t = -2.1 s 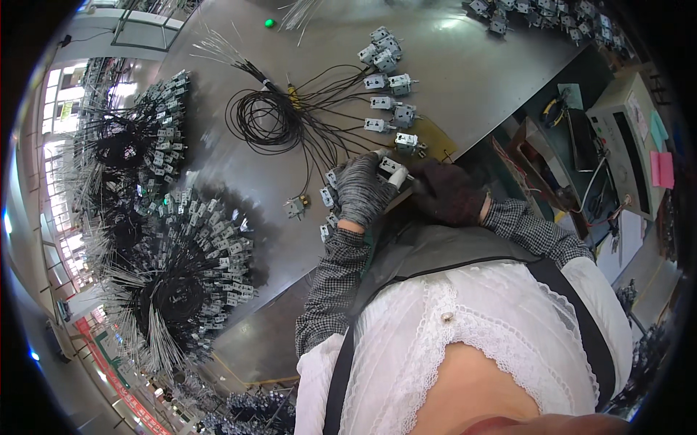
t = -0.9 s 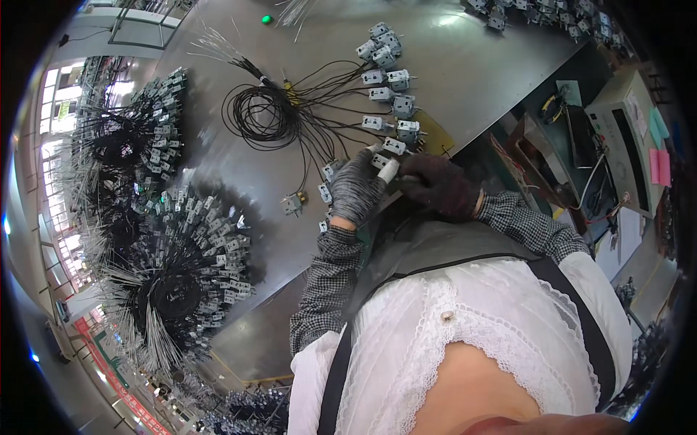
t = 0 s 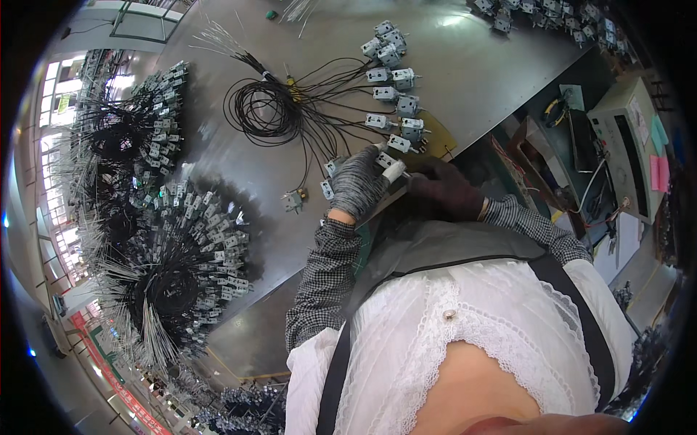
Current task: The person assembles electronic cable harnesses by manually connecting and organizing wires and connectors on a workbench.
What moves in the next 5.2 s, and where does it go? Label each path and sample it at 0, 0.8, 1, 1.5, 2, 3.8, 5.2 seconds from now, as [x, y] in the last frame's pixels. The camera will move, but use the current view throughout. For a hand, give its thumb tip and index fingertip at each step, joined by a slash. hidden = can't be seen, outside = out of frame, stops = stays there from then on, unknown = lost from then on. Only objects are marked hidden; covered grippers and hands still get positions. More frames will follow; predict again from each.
coiled black wire bundle with metal connectors: [304, 111] [304, 111] [306, 109] [306, 110] [315, 117] stops
small metal hand tool: [408, 177] [415, 171] [422, 162] [402, 181] [415, 151] [418, 161] hidden
left hand: [399, 168]/[380, 149] [404, 164]/[381, 148] [400, 161]/[376, 141] [348, 161]/[340, 141] [389, 165]/[380, 148] [399, 172]/[375, 142] [397, 165]/[382, 148]
right hand: [416, 184]/[405, 183] [420, 181]/[418, 169] [426, 170]/[419, 176] [407, 177]/[398, 183] [424, 146]/[421, 140] [422, 168]/[417, 174] [410, 187]/[409, 171]

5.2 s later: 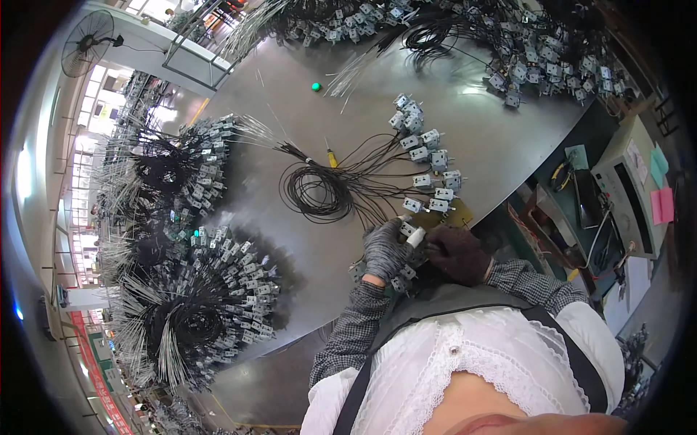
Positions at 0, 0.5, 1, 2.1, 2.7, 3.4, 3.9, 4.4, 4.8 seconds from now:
small metal hand tool: hidden [430, 246] [435, 246] [431, 211] [429, 219] [432, 245] [432, 245] [431, 250] [433, 252]
left hand: [420, 236]/[408, 220] [421, 237]/[408, 221] [425, 237]/[409, 221] [418, 254]/[405, 234] [413, 242]/[399, 221] [414, 240]/[409, 221] [416, 239]/[412, 222] stops
right hand: [431, 255]/[431, 241] [433, 260]/[429, 244] [431, 250]/[431, 237] [436, 212]/[425, 214] [436, 217]/[433, 217] [436, 254]/[435, 241] [433, 250]/[425, 250] [430, 257]/[430, 244] [433, 252]/[430, 247]

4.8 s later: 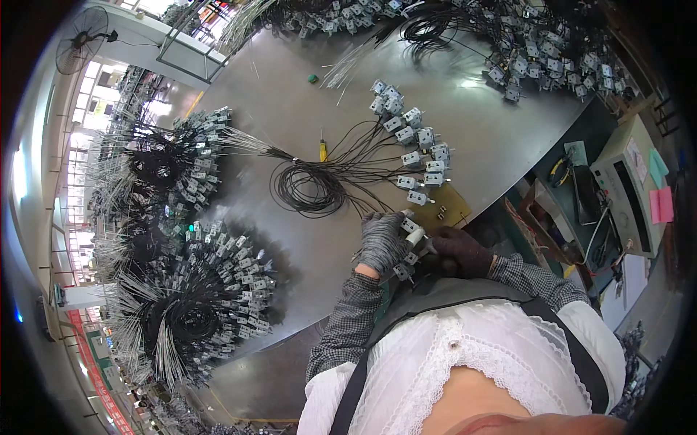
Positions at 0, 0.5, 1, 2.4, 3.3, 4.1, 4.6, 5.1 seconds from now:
small metal hand tool: [430, 246] [440, 224] [427, 211] [432, 229] [423, 237] [427, 241] [429, 244] [433, 240]
left hand: [417, 236]/[408, 215] [415, 229]/[397, 203] [410, 232]/[398, 210] [413, 235]/[402, 217] [414, 260]/[402, 233] [412, 229]/[404, 210] [422, 237]/[408, 216] [421, 231]/[406, 215]
right hand: [430, 246]/[427, 241] [443, 239]/[440, 243] [435, 212]/[430, 207] [429, 249]/[434, 236] [430, 247]/[421, 234] [425, 249]/[422, 232] [429, 253]/[434, 236] [434, 246]/[431, 238]

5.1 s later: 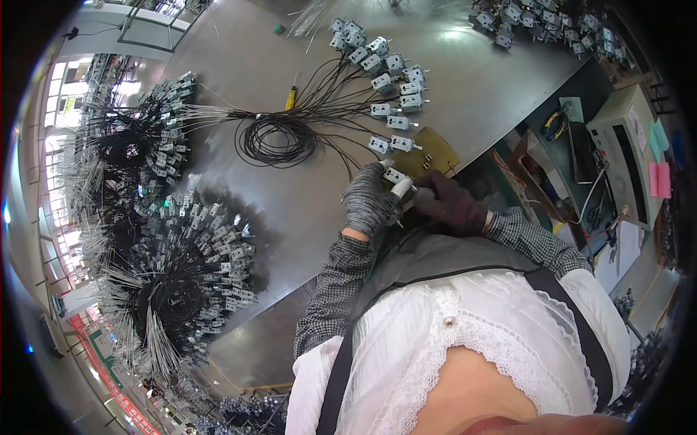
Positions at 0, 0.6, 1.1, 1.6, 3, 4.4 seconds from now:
coiled black wire bundle with metal connectors: [317, 123] [317, 121] [308, 107] [313, 105] [309, 108] [321, 123]
small metal hand tool: [419, 191] [424, 181] [401, 151] [413, 183] [416, 191] hidden
left hand: [406, 182]/[388, 165] [399, 216]/[390, 189] [392, 177]/[383, 162] [397, 177]/[387, 159] [403, 183]/[389, 169] [393, 185]/[386, 166]
right hand: [421, 198]/[416, 190] [430, 182]/[423, 189] [409, 150]/[406, 145] [416, 194]/[414, 181] [419, 204]/[421, 183] [408, 202]/[404, 186]

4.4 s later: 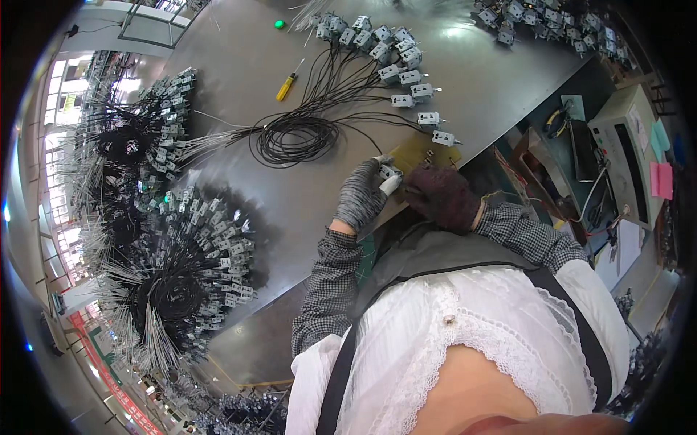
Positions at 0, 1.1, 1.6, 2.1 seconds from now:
coiled black wire bundle with metal connectors: [323, 117] [324, 116] [327, 112] [261, 102]
left hand: [395, 180]/[389, 162] [401, 183]/[390, 164] [284, 150]/[302, 137] [224, 112]/[212, 108]
right hand: [410, 198]/[406, 182] [419, 200]/[421, 180] [435, 202]/[429, 195] [427, 191]/[420, 176]

